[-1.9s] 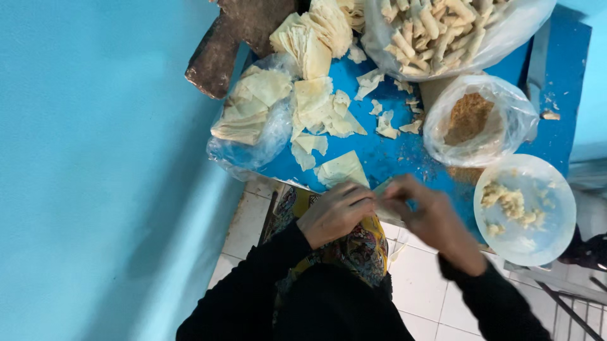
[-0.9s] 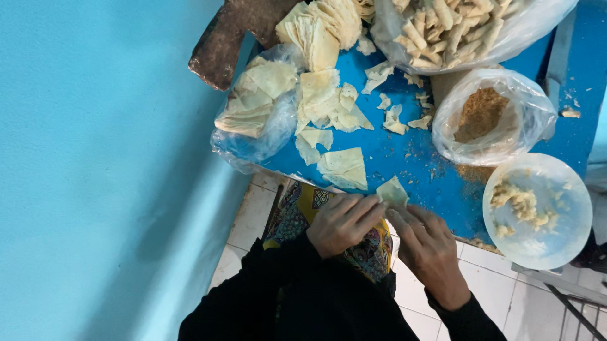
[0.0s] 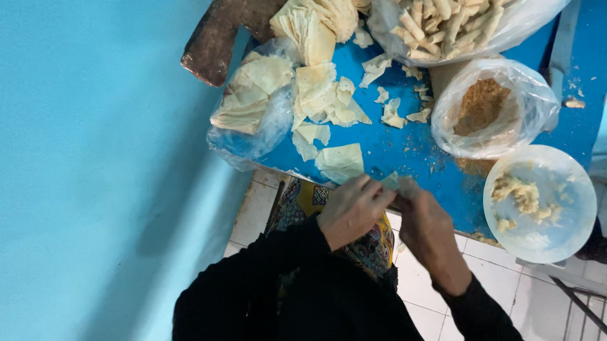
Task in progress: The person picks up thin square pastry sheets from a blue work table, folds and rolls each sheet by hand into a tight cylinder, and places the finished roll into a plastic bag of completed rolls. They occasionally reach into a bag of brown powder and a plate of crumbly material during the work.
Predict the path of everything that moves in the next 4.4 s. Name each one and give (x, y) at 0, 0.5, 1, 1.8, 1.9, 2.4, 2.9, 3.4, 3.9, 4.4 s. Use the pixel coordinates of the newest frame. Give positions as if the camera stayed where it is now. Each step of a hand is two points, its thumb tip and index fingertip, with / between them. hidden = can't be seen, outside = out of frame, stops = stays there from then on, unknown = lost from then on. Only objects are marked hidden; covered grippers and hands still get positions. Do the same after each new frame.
thin pastry sheet, rolled into a cylinder: (392, 186) (393, 180) (387, 184) (386, 178) (386, 176) (389, 169) (385, 170) (393, 156) hidden hidden
thin pastry sheet, rolled into a cylinder: (341, 162) (341, 162) (341, 162) (341, 162) (341, 162) (342, 161) (342, 161) (344, 156) (350, 149) (374, 145)
left hand: (379, 203)/(384, 196) (375, 193)/(378, 187) (375, 200)/(374, 195) (367, 192)/(365, 183) (368, 196)/(365, 179) (372, 177)/(362, 135) (342, 165)/(339, 139) (338, 158)/(342, 132) (341, 152)/(344, 122) (367, 150)/(357, 132)
right hand: (401, 202)/(404, 179) (392, 198)/(393, 166) (396, 198)/(404, 176) (405, 196)/(400, 175) (404, 195)/(399, 175) (424, 193)/(410, 154) (420, 192)/(403, 152) (399, 160)/(403, 123) (356, 154)/(360, 120) (387, 142)/(396, 115)

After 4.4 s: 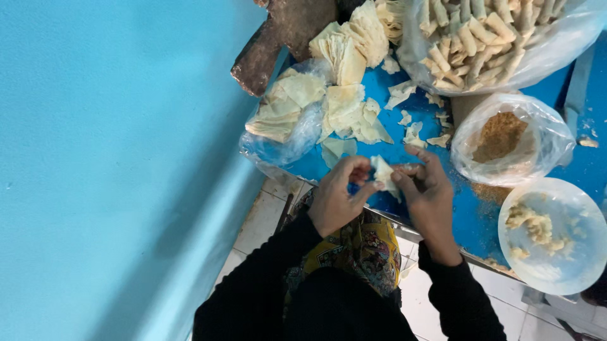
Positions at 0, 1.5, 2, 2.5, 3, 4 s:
thin pastry sheet, rolled into a cylinder: (383, 176) (451, 199) (394, 217) (384, 218) (384, 218) (390, 220)
left hand: (377, 181)/(368, 163) (330, 180)/(328, 158) (371, 232)/(378, 218) (405, 269)/(414, 254) (462, 297)/(481, 283) (365, 239)/(371, 228)
right hand: (396, 175)/(408, 151) (442, 213)/(474, 181) (517, 261)/(515, 239) (520, 288)/(501, 250) (524, 286)/(502, 260) (424, 220)/(404, 197)

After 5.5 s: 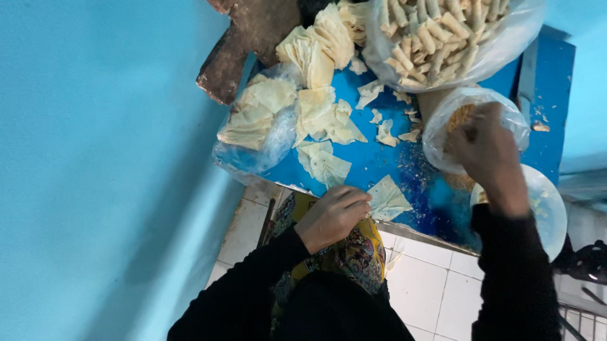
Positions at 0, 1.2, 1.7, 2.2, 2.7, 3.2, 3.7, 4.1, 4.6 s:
left hand: (365, 217)/(366, 210) (373, 221)/(381, 208) (376, 225)/(382, 211) (378, 213)/(385, 203) (381, 215)/(384, 204) (383, 193)/(381, 194) (382, 198)/(383, 194) (377, 208)/(381, 199) (377, 204)/(376, 198)
right hand: (450, 122)/(470, 108) (413, 202)/(420, 179) (408, 208)/(411, 173) (396, 223)/(413, 176) (403, 210)/(405, 175) (402, 202)/(403, 161) (401, 199)/(408, 165) (402, 205)/(406, 179) (404, 204)/(408, 174)

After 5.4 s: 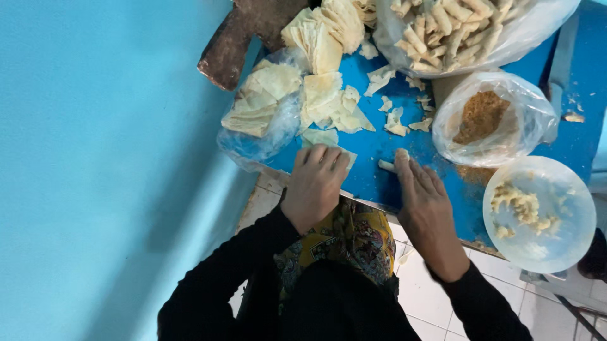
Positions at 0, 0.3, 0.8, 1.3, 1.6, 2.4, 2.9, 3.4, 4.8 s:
thin pastry sheet, rolled into a cylinder: (390, 167) (394, 168) (384, 120) (373, 68) (366, 34) stops
creased pastry sheet, rolled into a cylinder: (340, 159) (341, 162) (369, 176) (386, 183) (385, 186) (384, 187) (386, 187) (385, 188) (380, 188)
left hand: (341, 174)/(345, 161) (345, 166)/(342, 164) (344, 176)/(349, 167) (368, 207)/(381, 190) (364, 206)/(379, 192) (362, 208)/(377, 195) (362, 211)/(377, 197) (363, 213)/(381, 197) (361, 191)/(352, 190)
right hand: (416, 191)/(405, 149) (402, 172)/(405, 134) (409, 172)/(410, 154) (464, 207)/(460, 191) (541, 242)/(518, 210) (533, 239)/(512, 214) (402, 194)/(382, 173) (451, 184)/(431, 173) (399, 201)/(394, 189)

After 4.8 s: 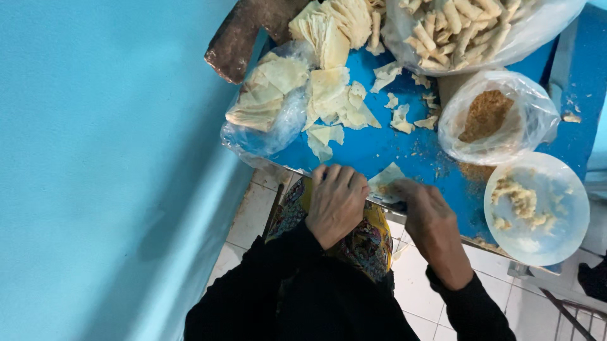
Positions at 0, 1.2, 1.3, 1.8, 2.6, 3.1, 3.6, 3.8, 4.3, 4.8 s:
creased pastry sheet, rolled into a cylinder: (387, 184) (393, 182) (393, 182) (390, 184) (393, 181) (396, 183) (399, 181) (400, 177) (401, 179) (400, 174)
left hand: (368, 187)/(360, 186) (380, 203)/(381, 189) (381, 200)/(381, 186) (373, 190)/(369, 180) (381, 196)/(383, 183) (381, 206)/(387, 196) (379, 192)/(383, 187) (383, 190)/(389, 183) (385, 181)/(381, 183) (381, 186)/(384, 180)
right hand: (406, 197)/(402, 186) (400, 192)/(403, 171) (400, 190)/(403, 167) (411, 190)/(410, 164) (390, 188)/(403, 157) (402, 197)/(408, 168) (398, 193)/(412, 160) (400, 189)/(410, 159) (399, 187)/(410, 155) (401, 187)/(407, 169)

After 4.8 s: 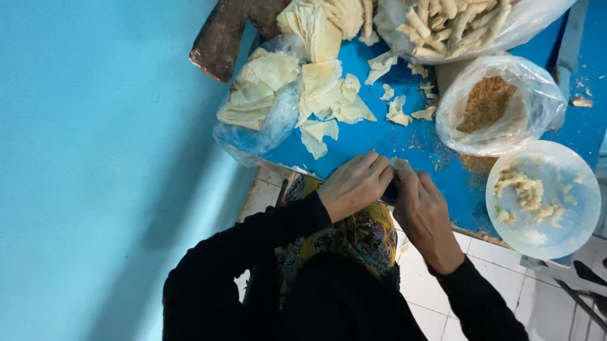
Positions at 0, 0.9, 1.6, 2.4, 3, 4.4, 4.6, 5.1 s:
creased pastry sheet, rolled into a cylinder: (396, 167) (389, 171) (386, 164) (421, 64) hidden hidden hidden hidden
thin pale pastry sheet: hidden hidden hidden hidden hidden (343, 62) (367, 76) (387, 158)
left hand: (377, 180)/(379, 173) (374, 195)/(368, 177) (364, 147)/(359, 119) (355, 142)/(353, 116) (356, 134)/(352, 114) (355, 139)/(352, 119) (356, 140)/(352, 121) (380, 167)/(382, 153)
right hand: (396, 181)/(402, 162) (398, 192)/(402, 168) (407, 186)/(397, 149) (422, 104)/(424, 63) outside (341, 44)/(340, 34) (410, 79)/outside (407, 181)/(430, 138)

